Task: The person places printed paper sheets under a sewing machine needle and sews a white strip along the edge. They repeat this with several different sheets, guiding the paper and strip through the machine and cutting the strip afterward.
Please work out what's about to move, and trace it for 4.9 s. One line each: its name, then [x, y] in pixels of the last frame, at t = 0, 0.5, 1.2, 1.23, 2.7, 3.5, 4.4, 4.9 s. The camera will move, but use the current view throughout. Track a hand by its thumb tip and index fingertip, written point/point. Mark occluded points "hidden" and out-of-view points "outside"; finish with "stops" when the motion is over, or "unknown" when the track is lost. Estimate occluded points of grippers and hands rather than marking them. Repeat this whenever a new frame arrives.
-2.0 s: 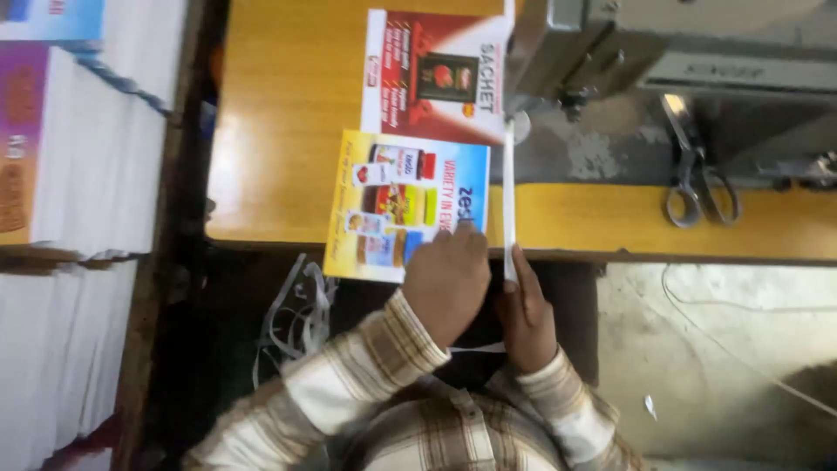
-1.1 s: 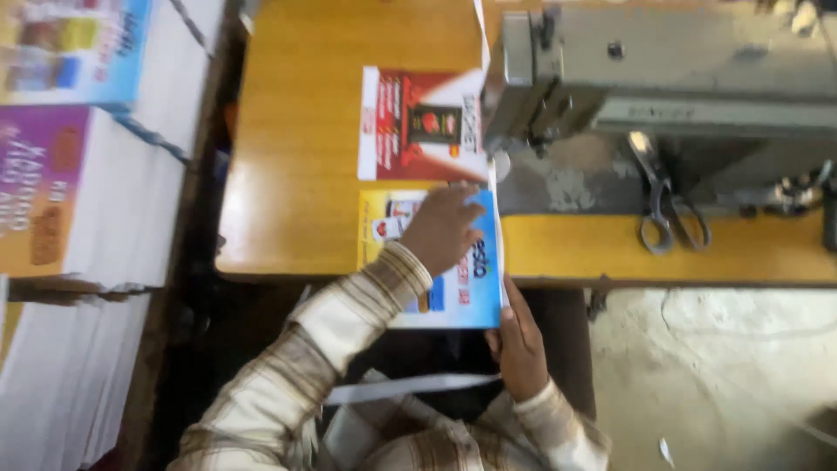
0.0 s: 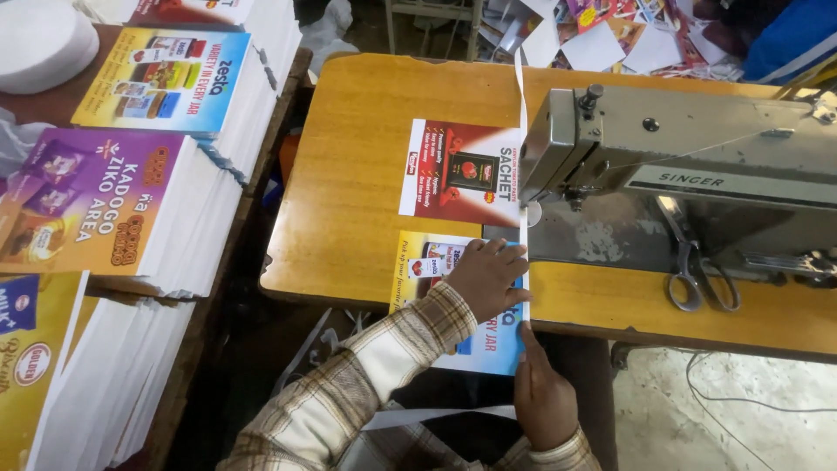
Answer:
yellow and blue Zesta sheet: [458, 302] [455, 296] [455, 298] [456, 298] [454, 295] [458, 265] [460, 241] [461, 206]
long white strip: [526, 304] [521, 300] [525, 306] [526, 306] [527, 308] [528, 286] [526, 285] [523, 249]
left hand: [532, 295]/[527, 268] [523, 299]/[524, 265] [535, 308]/[526, 272] [535, 307]/[526, 272] [539, 306]/[526, 270] [536, 272]/[526, 238] [534, 287]/[525, 258] [517, 268]/[520, 259]
right hand: [523, 362]/[526, 330] [516, 354]/[520, 323] [523, 347]/[520, 314] [524, 347]/[521, 314] [526, 355]/[526, 320] [533, 326]/[533, 294] [533, 338]/[527, 301] [526, 286]/[518, 264]

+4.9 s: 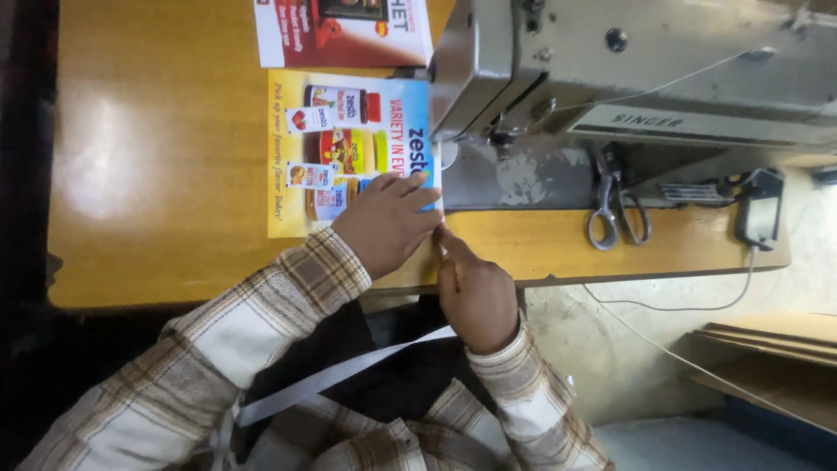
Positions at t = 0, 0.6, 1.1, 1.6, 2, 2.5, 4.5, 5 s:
yellow and blue Zesta sheet: [353, 154] [354, 126] [356, 139] [356, 138] [357, 124] [363, 101] [351, 106] [351, 106]
long white strip: [439, 209] [449, 191] [449, 279] [449, 290] [450, 281] [452, 266] [450, 251] [454, 264]
left hand: [434, 234]/[437, 221] [438, 216]/[447, 205] [462, 240]/[439, 218] [466, 283]/[448, 249] [468, 279]/[447, 236] [462, 256]/[449, 214] [294, 365]/[322, 347] outside
right hand: [447, 259]/[435, 228] [455, 237]/[446, 211] [454, 346]/[452, 298] [455, 357]/[449, 312] [456, 349]/[452, 303] [452, 333]/[452, 287] [453, 345]/[456, 309] [458, 354]/[461, 308]

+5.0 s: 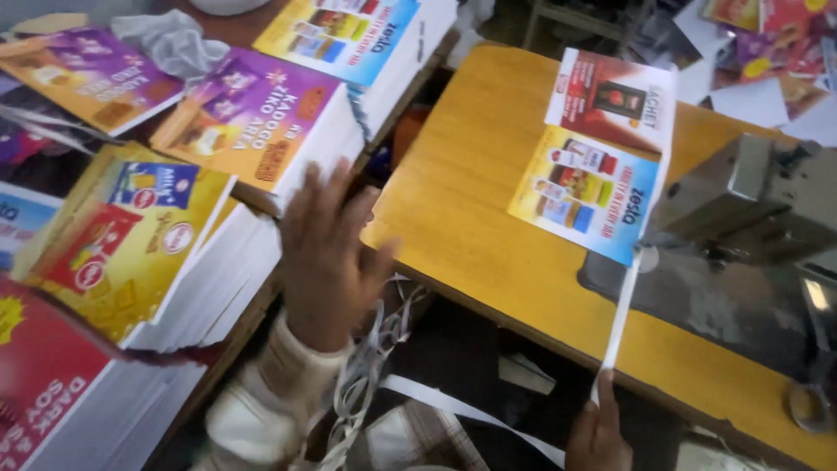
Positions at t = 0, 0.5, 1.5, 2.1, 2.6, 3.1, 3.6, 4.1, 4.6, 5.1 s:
purple and orange Kadogo sheet: [249, 120] [242, 109] [334, 130] [550, 301] [551, 304] [547, 303] [549, 306] [550, 301] [554, 283] [559, 268]
long white strip: [617, 327] [616, 319] [611, 329] [618, 331] [611, 349] [613, 350] [613, 338] [609, 342] [615, 329] [613, 339]
left hand: [399, 239]/[375, 194] [297, 170]/[287, 151] [379, 144]/[365, 151] [618, 385]/[591, 362] [600, 316]/[602, 307] [605, 328]/[603, 304] [607, 316]/[640, 287] [624, 340]/[622, 302] [627, 320]/[624, 287] [630, 312]/[626, 283]
right hand: [591, 406]/[607, 371] [587, 399]/[603, 366] [581, 403]/[602, 370] [605, 404]/[601, 374] [600, 402]/[609, 369] [608, 388]/[607, 365] [593, 392]/[604, 362] [597, 387]/[602, 360] [605, 367]/[611, 341] [608, 381]/[619, 349]

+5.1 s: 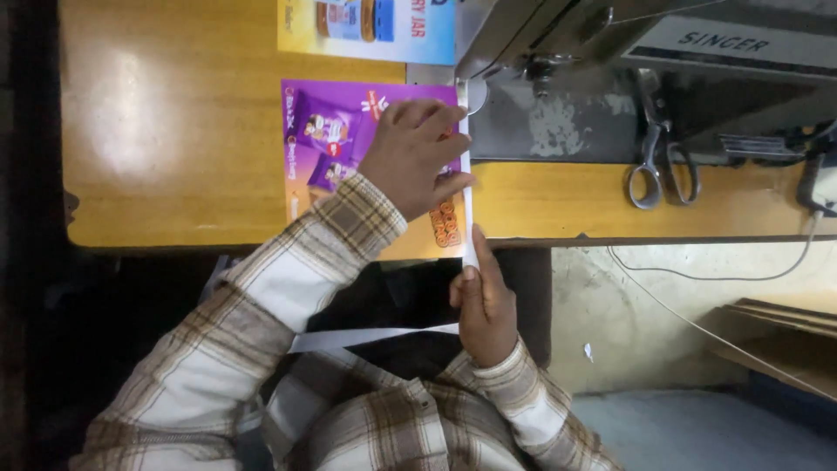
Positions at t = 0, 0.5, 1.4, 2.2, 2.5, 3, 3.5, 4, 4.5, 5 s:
purple and orange Kadogo sheet: [374, 170] [372, 166] [370, 87] [368, 41] [368, 47] [371, 54] [367, 41] stops
yellow biscuits sheet: hidden hidden hidden hidden hidden hidden outside outside outside [345, 227]
long white strip: [468, 220] [465, 213] [464, 162] [467, 166] [462, 212] [468, 214] [470, 184] [460, 205] [460, 202] [459, 230]
left hand: [477, 179]/[464, 145] [475, 223]/[463, 177] [460, 184]/[464, 169] [462, 158]/[462, 146] [466, 151]/[457, 147] [481, 175]/[467, 144] [457, 247]/[466, 225] outside outside [436, 266]/[429, 264]
right hand: [475, 271]/[477, 229] [471, 284]/[460, 241] [467, 211]/[458, 178] [476, 180]/[469, 153] [470, 263]/[472, 222] [463, 282]/[470, 244] [471, 278]/[474, 239] [463, 278]/[467, 236] [468, 282]/[464, 248] [468, 291]/[465, 249]

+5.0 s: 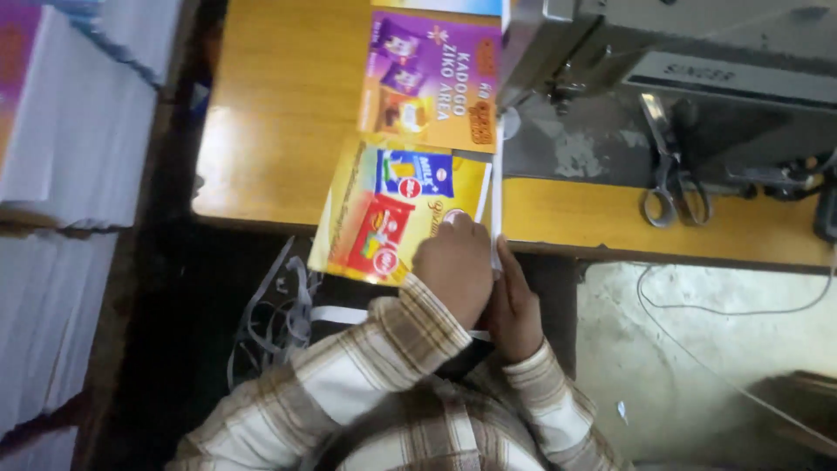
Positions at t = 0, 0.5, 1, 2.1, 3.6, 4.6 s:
yellow biscuits sheet: [403, 216] [418, 231] [422, 230] [421, 225] [427, 172] [427, 132]
long white strip: [497, 222] [498, 224] [502, 235] [500, 227] [500, 214] [499, 192]
left hand: [477, 247]/[471, 247] [514, 268]/[492, 253] [491, 218]/[492, 196] [497, 218]/[502, 189] [505, 179]/[504, 152] [494, 209]/[498, 194]
right hand: [502, 275]/[502, 238] [514, 271]/[505, 239] [502, 273]/[507, 239] [495, 275]/[495, 241] [499, 261]/[502, 223] [505, 242]/[499, 209]

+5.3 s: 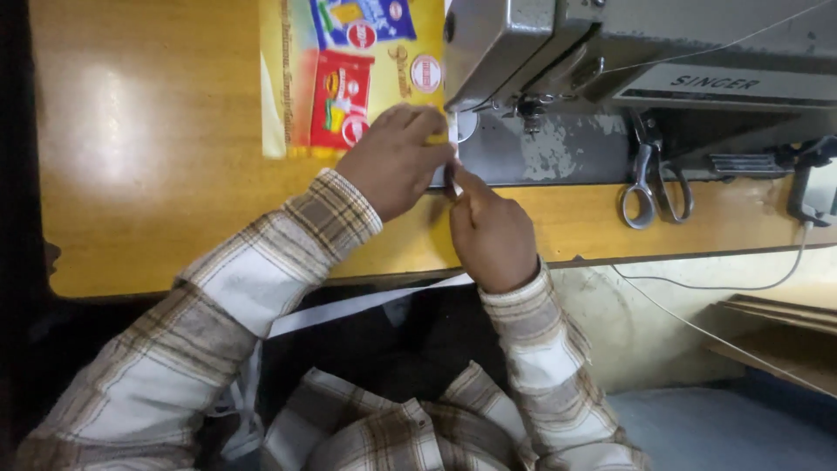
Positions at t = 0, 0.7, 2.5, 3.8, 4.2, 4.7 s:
red soy sauce sheet: hidden hidden outside [360, 256] [358, 270] [366, 259]
long white strip: [455, 164] [459, 229] [472, 269] [466, 276] [466, 280] [469, 302]
left hand: [438, 163]/[451, 152] [445, 180]/[457, 164] outside [448, 213]/[441, 202] [442, 282]/[412, 224] [447, 270]/[423, 222]
right hand: [463, 199]/[453, 168] [470, 261]/[467, 217] [462, 314]/[473, 283] [468, 329]/[467, 281] [464, 335]/[474, 285] [447, 367]/[477, 289]

